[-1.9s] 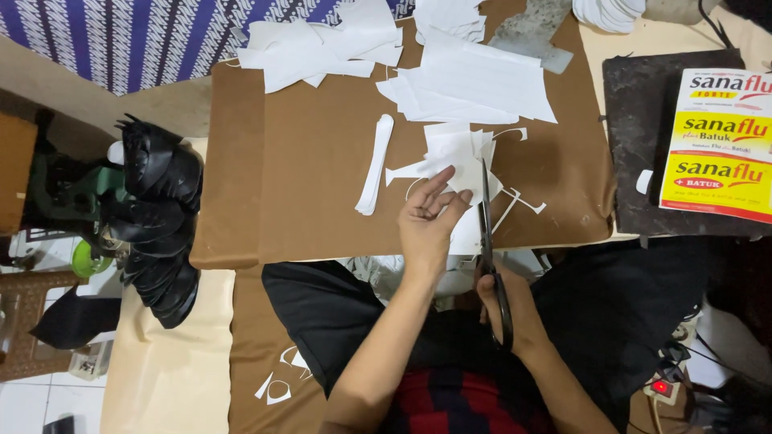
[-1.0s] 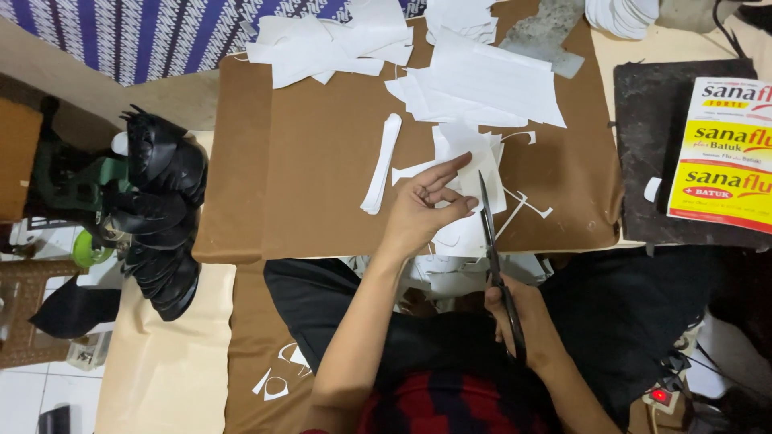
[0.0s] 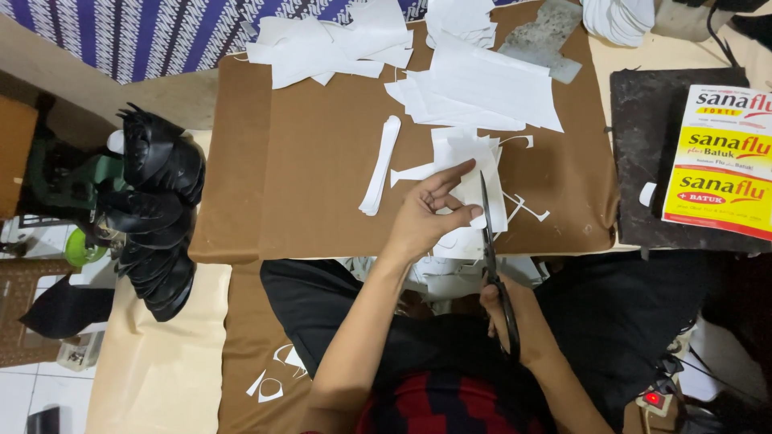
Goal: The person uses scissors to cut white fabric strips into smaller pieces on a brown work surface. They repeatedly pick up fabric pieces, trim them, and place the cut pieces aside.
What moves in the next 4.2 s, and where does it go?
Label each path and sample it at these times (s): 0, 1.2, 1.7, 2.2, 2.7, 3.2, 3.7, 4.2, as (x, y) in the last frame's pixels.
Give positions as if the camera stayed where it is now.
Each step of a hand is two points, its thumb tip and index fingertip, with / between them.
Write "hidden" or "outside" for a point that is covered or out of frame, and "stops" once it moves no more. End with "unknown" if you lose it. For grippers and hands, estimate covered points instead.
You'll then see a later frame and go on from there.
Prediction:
white fabric strip with rounded ends: (472, 187) (475, 188) (474, 189) (478, 190) (477, 190) (474, 195) (480, 211) (478, 210)
left hand: (480, 211)/(473, 167) (478, 209)/(472, 163) (480, 210)/(472, 162) (479, 204)/(473, 155) (479, 206)/(474, 158) (473, 189)/(465, 142) (481, 210)/(471, 159) (481, 203)/(463, 151)
right hand: (489, 286)/(479, 304) (490, 285)/(480, 301) (480, 280)/(489, 307) (487, 287)/(483, 300) (484, 280)/(484, 299) (479, 285)/(487, 306) (483, 279)/(466, 275) (477, 268)/(483, 303)

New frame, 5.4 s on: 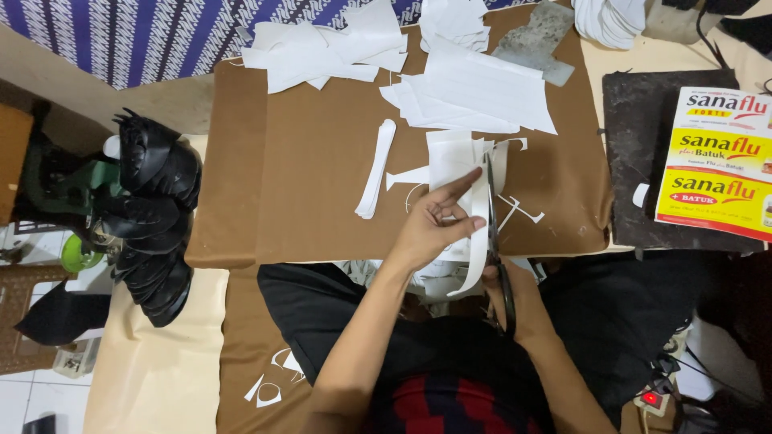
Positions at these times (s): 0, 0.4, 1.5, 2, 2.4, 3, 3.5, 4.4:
large black scissors: (496, 247) (492, 239) (492, 237) (493, 232) (496, 229) (496, 227) (509, 228) (491, 197)
white fabric strip with rounded ends: (479, 229) (475, 225) (466, 215) (453, 191) (452, 176) (449, 167) (451, 161) (364, 163)
left hand: (483, 224)/(473, 175) (478, 177)/(474, 188) (474, 184)/(476, 195) (479, 182)/(478, 181) (477, 178)/(477, 173) (472, 181)/(473, 176) (464, 181)/(460, 176) (370, 148)/(368, 149)
right hand: (488, 249)/(485, 279) (481, 259)/(479, 282) (490, 262)/(477, 280) (496, 252)/(474, 265) (495, 246)/(485, 270) (499, 246)/(496, 279) (509, 240)/(520, 274) (488, 210)/(507, 222)

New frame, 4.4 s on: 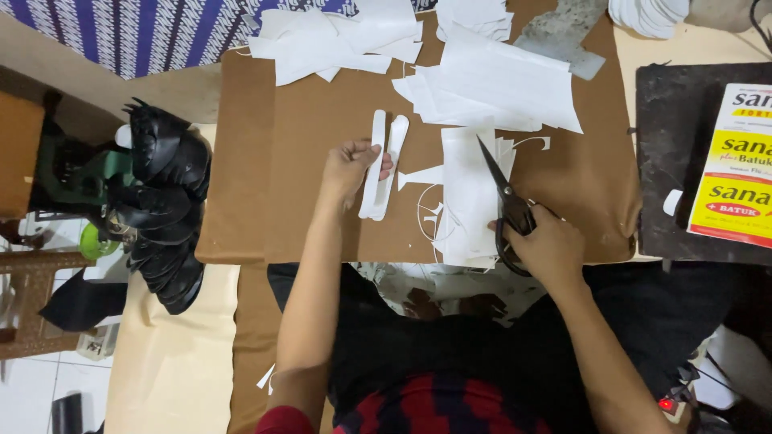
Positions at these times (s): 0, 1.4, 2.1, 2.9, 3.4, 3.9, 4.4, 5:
large black scissors: (507, 203) (506, 203) (539, 196) (586, 180) (672, 193) (571, 197) (562, 235) (561, 205)
white fabric strip with rounded ends: (374, 164) (389, 166) (384, 176) stops
white fabric strip with square ends: hidden hidden hidden (558, 182) (622, 182) (512, 212) (448, 195) (490, 241)
left hand: (380, 148)/(377, 148) (403, 160)/(385, 157) (473, 188)/(457, 191) (490, 194)/(482, 190) (513, 218)/(523, 216) (472, 187)/(500, 213) (430, 173)/(442, 162) (509, 249)/(490, 220)
right hand: (503, 217)/(523, 229) (503, 215)/(525, 232) (481, 220)/(524, 212) (542, 195)/(565, 192) (610, 192)/(638, 199) (510, 230)/(534, 228) (504, 259)/(527, 267) (519, 234)/(532, 227)

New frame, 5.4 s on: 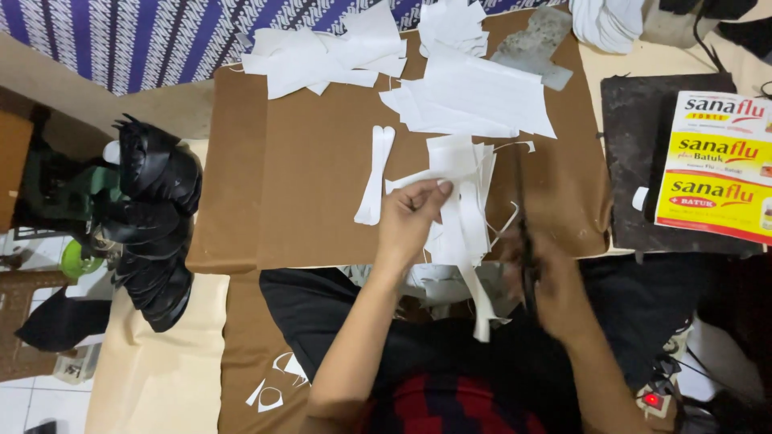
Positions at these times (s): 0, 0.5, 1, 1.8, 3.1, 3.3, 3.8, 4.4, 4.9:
large black scissors: (526, 237) (491, 253) (505, 242) (507, 199) (490, 283) (490, 281) (491, 274) stops
white fabric strip with square ends: (466, 256) (464, 218) (467, 223) (474, 217) (450, 178) (452, 178) (461, 184) stops
left hand: (447, 186)/(447, 185) (453, 175)/(451, 173) (454, 179)/(455, 172) (464, 217)/(471, 210) (455, 200)/(453, 158) (461, 207)/(457, 162) (470, 209)/(466, 165) stops
right hand: (502, 265)/(505, 247) (475, 278)/(486, 277) (489, 264)/(492, 269) (469, 244)/(493, 236) (478, 312)/(466, 292) (483, 320)/(470, 302) (488, 311)/(472, 297) (475, 301)/(477, 305) (476, 296)/(481, 311)

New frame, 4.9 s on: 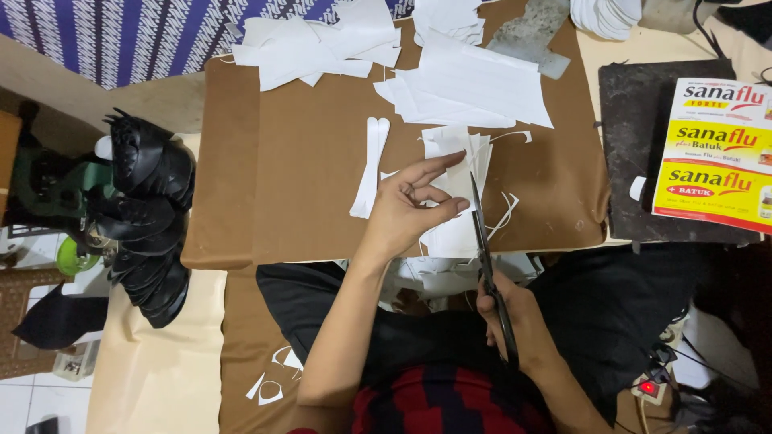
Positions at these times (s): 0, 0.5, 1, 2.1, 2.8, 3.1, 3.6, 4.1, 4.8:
white fabric strip with square ends: (457, 176) (458, 177) (460, 186) (458, 185) (454, 183) (456, 181) (458, 186) (459, 188) (465, 195)

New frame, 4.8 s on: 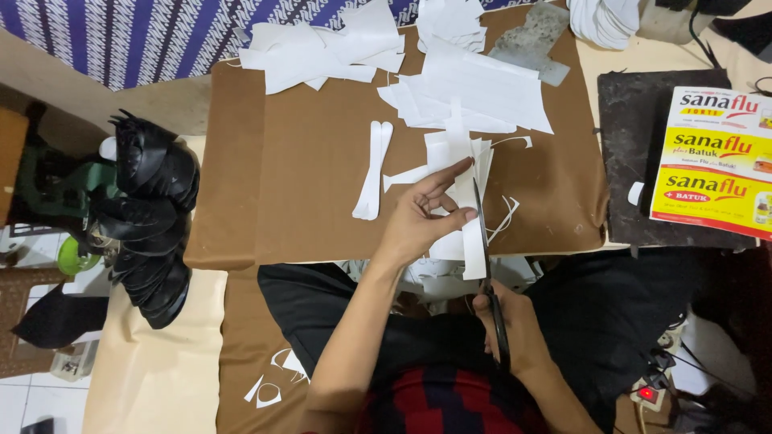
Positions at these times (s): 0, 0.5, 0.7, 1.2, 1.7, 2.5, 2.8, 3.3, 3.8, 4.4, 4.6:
white fabric strip with square ends: (467, 197) (469, 202) (468, 202) (464, 206) (470, 217) (478, 234) (479, 234) (477, 241) (471, 241) (466, 212) (467, 212)
left hand: (475, 213)/(469, 164) (477, 211)/(472, 164) (476, 211)/(471, 163) (465, 198)/(456, 147) (473, 213)/(465, 168) (479, 229)/(478, 215) (482, 228)/(475, 179) (479, 188)/(465, 211) (480, 204)/(469, 219) (469, 195)/(470, 207) (470, 194)/(470, 205)
right hand: (472, 294)/(476, 313) (479, 294)/(463, 289) (476, 293)/(464, 295) (470, 293)/(459, 286) (477, 291)/(458, 286) (481, 286)/(465, 290) (476, 281)/(473, 302) (482, 291)/(473, 301) (490, 289)/(473, 295) (494, 297)/(483, 308) (497, 298)/(489, 314)

